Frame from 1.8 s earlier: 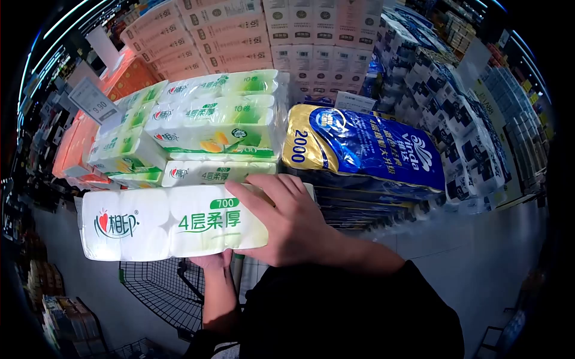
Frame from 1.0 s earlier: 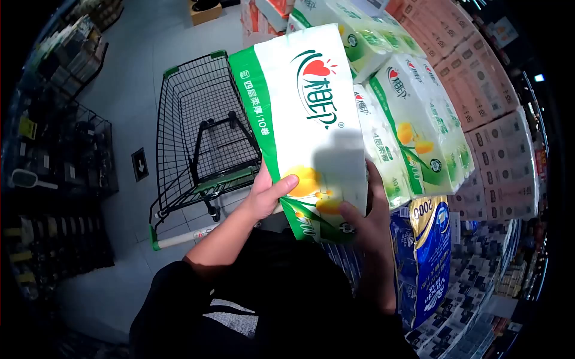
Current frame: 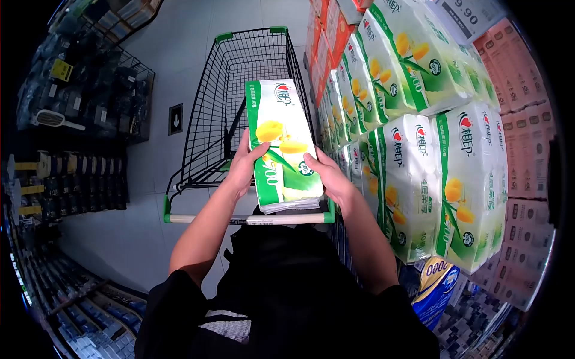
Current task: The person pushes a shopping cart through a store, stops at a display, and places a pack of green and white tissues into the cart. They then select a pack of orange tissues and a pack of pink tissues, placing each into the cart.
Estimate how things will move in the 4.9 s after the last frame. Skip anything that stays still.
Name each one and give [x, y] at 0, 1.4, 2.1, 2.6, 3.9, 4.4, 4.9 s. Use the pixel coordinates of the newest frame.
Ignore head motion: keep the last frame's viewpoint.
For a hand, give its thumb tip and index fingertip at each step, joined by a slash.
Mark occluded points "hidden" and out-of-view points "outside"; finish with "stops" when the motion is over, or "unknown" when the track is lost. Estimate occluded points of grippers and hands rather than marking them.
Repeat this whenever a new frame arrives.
green and white tissue pack: [283, 145] [283, 107] [295, 114] [285, 107] [274, 92] [288, 106] [292, 104]
left hand: [269, 145]/[257, 128] [295, 130]/[273, 122] [290, 133]/[282, 128] [291, 125]/[280, 132] [279, 101]/[264, 98] [299, 125]/[286, 116] [301, 127]/[285, 116]
right hand: [303, 154]/[298, 146] [287, 166]/[292, 144] [320, 177]/[328, 159] [287, 132]/[297, 129] [284, 105]/[293, 103] [296, 119]/[306, 119] [304, 122]/[311, 118]

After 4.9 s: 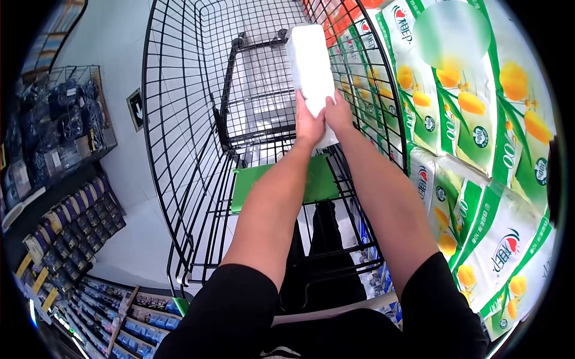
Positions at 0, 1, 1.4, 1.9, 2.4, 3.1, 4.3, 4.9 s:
green and white tissue pack: [313, 81] [497, 265] stops
black and green shopping cart: [270, 121] [307, 201] [316, 185] [326, 150] [317, 122] [283, 16] outside hidden
left hand: [326, 110]/[295, 92] [252, 302]/[237, 287] [238, 289]/[228, 278] [243, 275]/[221, 250] [242, 275]/[219, 248] [177, 202]/[159, 160] [128, 94]/[123, 70] outside
right hand: [329, 98]/[335, 88] [397, 269]/[407, 247] [406, 254]/[412, 232] [419, 246]/[421, 226] [420, 239]/[418, 218] [419, 196]/[414, 178] [412, 68]/[399, 47] outside

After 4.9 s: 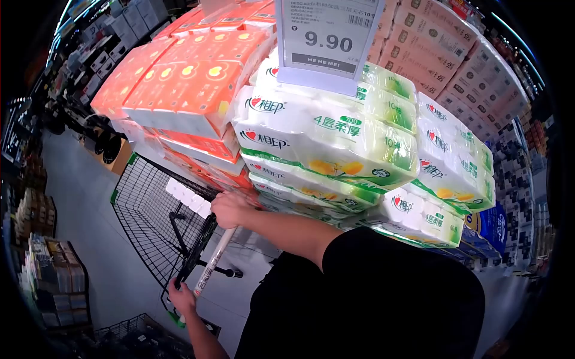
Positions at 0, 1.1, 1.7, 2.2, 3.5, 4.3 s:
black and green shopping cart: [167, 224] [109, 203] stops
orange tissue pack: [191, 83] [191, 83] [190, 83] [176, 88] [88, 176] [96, 223]
left hand: [182, 284]/[173, 280] [149, 201]/[136, 185] [158, 128]/[154, 122] [121, 114]/[150, 114] [86, 260]/[76, 235] [92, 256]/[105, 241]
right hand: [224, 218]/[221, 215] [161, 92]/[168, 63] [224, 85]/[232, 69] [206, 71]/[200, 72] [109, 156]/[116, 144] [105, 250]/[88, 208]

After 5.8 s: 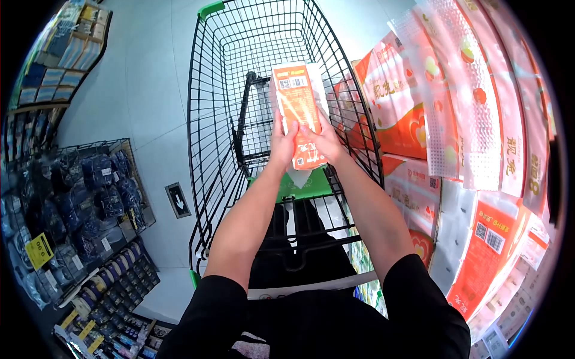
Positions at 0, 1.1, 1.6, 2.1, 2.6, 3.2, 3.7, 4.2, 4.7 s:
black and green shopping cart: [270, 130] [270, 130] [240, 142] [261, 70] outside outside outside outside outside
orange tissue pack: [298, 115] [288, 130] [430, 131] stops
left hand: [294, 121]/[278, 111] [288, 178]/[274, 165] [205, 264]/[201, 253] [168, 195]/[168, 180] [163, 72]/[169, 66] outside outside outside outside
right hand: [300, 127]/[308, 103] [303, 187]/[312, 158] [345, 239]/[354, 217] [334, 188]/[335, 171] [320, 95]/[327, 81] [325, 10]/[337, 5] outside outside [441, 3]/[444, 7]

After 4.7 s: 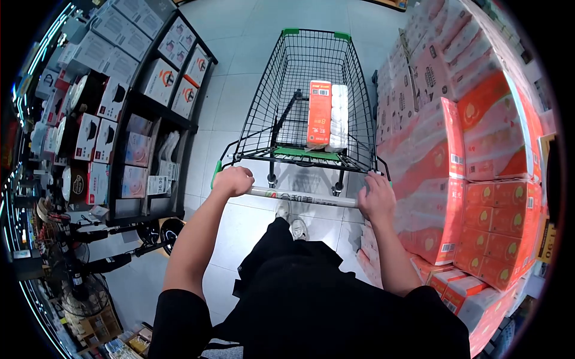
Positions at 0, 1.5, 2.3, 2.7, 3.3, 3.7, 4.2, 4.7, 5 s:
black and green shopping cart: [307, 108] [349, 2] outside outside [409, 8] [418, 10] [412, 7] stops
left hand: [249, 180]/[249, 178] [305, 7]/[302, 11] outside outside outside outside outside [454, 9]/[461, 4] [450, 2]/outside
right hand: [366, 188]/[368, 179] [373, 27]/[376, 31] [369, 6]/[371, 11] [377, 1]/[379, 7] [394, 3]/[394, 6] [394, 1]/[394, 6] outside outside outside

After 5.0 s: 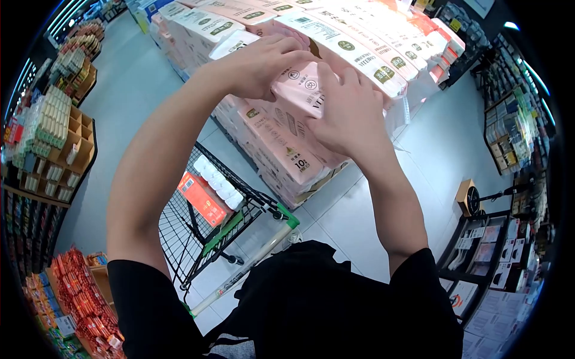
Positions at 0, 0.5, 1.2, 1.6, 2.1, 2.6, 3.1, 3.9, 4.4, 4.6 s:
pink Camellia tissue pack: [292, 88] [246, 130] [205, 167] [223, 197] [220, 184] [202, 197] [149, 190] [172, 215] [170, 210] [176, 211]
left hand: [278, 92]/[316, 62] [221, 169]/[208, 71] [150, 223]/[153, 202] [175, 202]/[202, 181] [146, 282]/[164, 225] [161, 232]/[170, 220] [122, 203]/[125, 195] [153, 218]/[161, 210] [170, 216]/[158, 215] [173, 219]/[168, 218]
right hand: [319, 115]/[327, 72] [292, 137]/[228, 76] [260, 169]/[254, 115] [227, 220]/[218, 164] [279, 155]/[255, 156] [212, 211]/[197, 139] [132, 216]/[122, 178] [168, 229]/[167, 205] [170, 221]/[168, 202] [174, 222]/[173, 203]

